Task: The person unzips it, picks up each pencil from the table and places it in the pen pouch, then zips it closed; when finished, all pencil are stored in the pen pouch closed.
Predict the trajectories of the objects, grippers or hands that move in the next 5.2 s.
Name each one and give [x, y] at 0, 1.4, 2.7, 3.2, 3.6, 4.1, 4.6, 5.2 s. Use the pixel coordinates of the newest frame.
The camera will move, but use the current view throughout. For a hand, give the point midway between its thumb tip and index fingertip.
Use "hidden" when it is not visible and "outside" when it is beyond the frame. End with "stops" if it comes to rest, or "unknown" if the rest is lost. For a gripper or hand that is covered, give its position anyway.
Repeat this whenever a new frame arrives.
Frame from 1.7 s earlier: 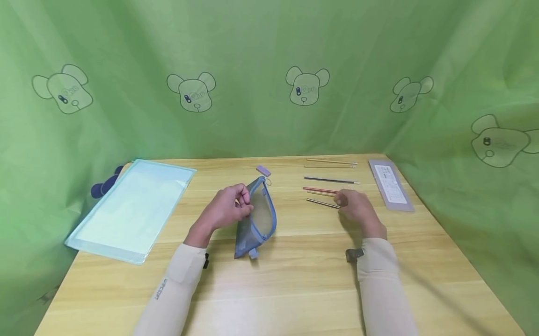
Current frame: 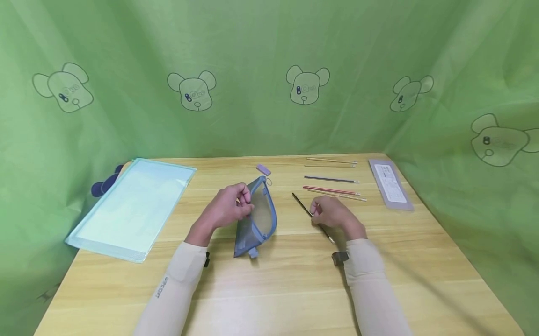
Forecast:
blue mesh pen pouch: [255, 217] [262, 231] [266, 222] [262, 219] stops
black pencil: [313, 218] [276, 219] [269, 209] hidden hidden hidden hidden hidden
yellow pencil: [337, 195] [337, 195] [337, 195] [337, 195] [337, 195] [340, 194] [340, 205] [311, 220]
left hand: [264, 205] [277, 214] [274, 208] [268, 206] stops
right hand: [325, 217] [289, 214] [283, 218] [311, 195] [339, 194] [349, 198] [350, 207] [316, 218]

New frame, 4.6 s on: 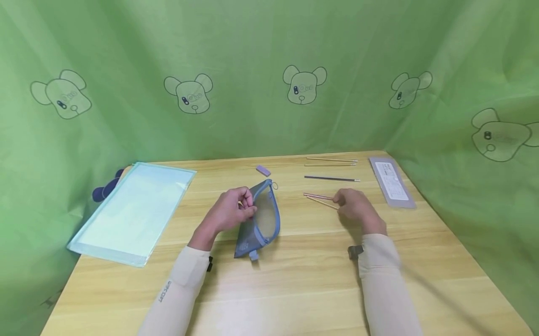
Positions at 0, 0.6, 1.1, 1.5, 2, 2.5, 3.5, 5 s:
blue mesh pen pouch: [258, 221] [257, 221] [257, 221] [258, 220] [261, 227] [268, 235] [261, 222] [261, 222]
yellow pencil: [333, 206] [303, 222] [296, 219] [292, 211] [282, 223] [271, 218] hidden hidden
red pencil: [328, 198] [333, 194] [333, 194] [333, 194] [333, 194] [333, 194] [333, 194] [316, 213]
left hand: [267, 208] [266, 208] [265, 207] [267, 207] [273, 212] [281, 215] [268, 210] [268, 209]
right hand: [350, 207] [316, 218] [315, 213] [307, 204] [294, 216] [285, 215] [340, 192] [329, 213]

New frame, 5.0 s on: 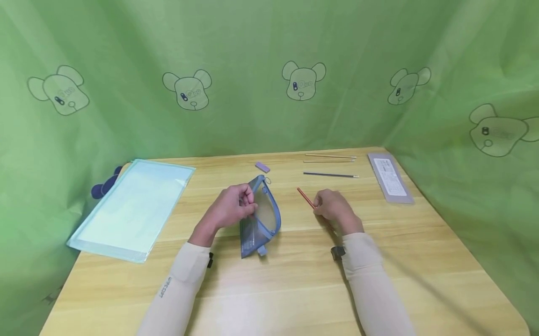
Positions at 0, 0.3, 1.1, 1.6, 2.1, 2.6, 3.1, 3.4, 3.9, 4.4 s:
red pencil: [316, 209] [314, 210] [298, 200] [287, 214] [277, 218] [269, 214] [264, 215] [264, 215] [261, 215] [255, 211]
left hand: [267, 206] [267, 205] [268, 205] [274, 210] [278, 211] [272, 205] [271, 206] [270, 207] [269, 206] [265, 206]
right hand: [328, 210] [326, 210] [309, 198] [295, 209] [286, 208] [287, 204] [311, 193] [324, 189] [346, 184] [351, 177]

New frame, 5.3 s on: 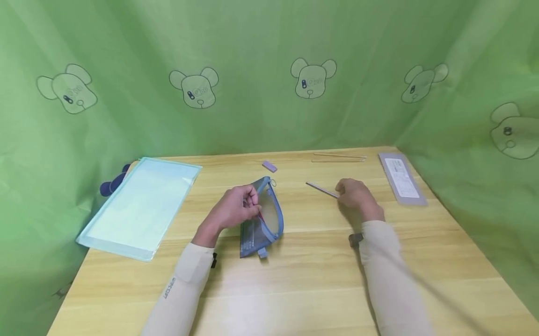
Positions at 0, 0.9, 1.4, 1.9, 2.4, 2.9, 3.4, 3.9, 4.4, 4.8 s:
dark blue pencil: [331, 194] [319, 206] [308, 199] [293, 214] [278, 216] [278, 211] [272, 219] [267, 209] [263, 206] [262, 207]
right hand: [351, 194] [333, 207] [322, 197] [305, 211] [291, 209] [286, 210] [284, 217] [282, 204] [320, 181] [347, 158]

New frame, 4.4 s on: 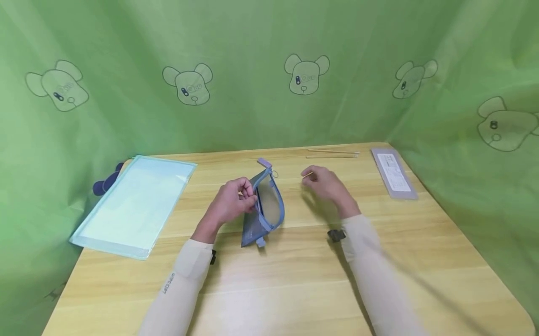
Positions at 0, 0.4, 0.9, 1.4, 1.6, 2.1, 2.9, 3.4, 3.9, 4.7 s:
yellow pencil: [331, 157] [331, 157] [327, 158] [326, 177] [323, 184] [318, 196] [312, 190] [300, 204] [283, 208] [269, 209]
right hand: [315, 177] [341, 153] [345, 159] [339, 177] [335, 184] [330, 197] [323, 193] [312, 207] [292, 206] [311, 186]

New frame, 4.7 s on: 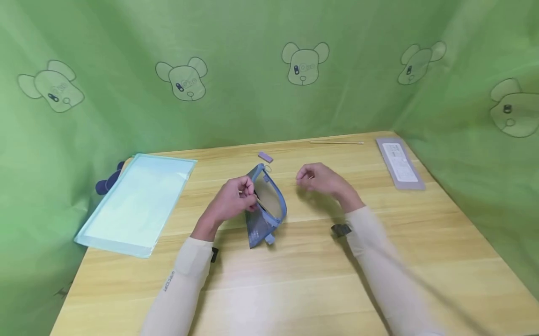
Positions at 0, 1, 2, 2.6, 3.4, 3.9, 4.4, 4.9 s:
yellow pencil: [337, 142] [332, 143] [317, 182] [303, 191] [281, 199] [266, 195] hidden hidden
right hand: [312, 180] [350, 145] [330, 182] [316, 187] [290, 194] [280, 193] [281, 186] [283, 192]

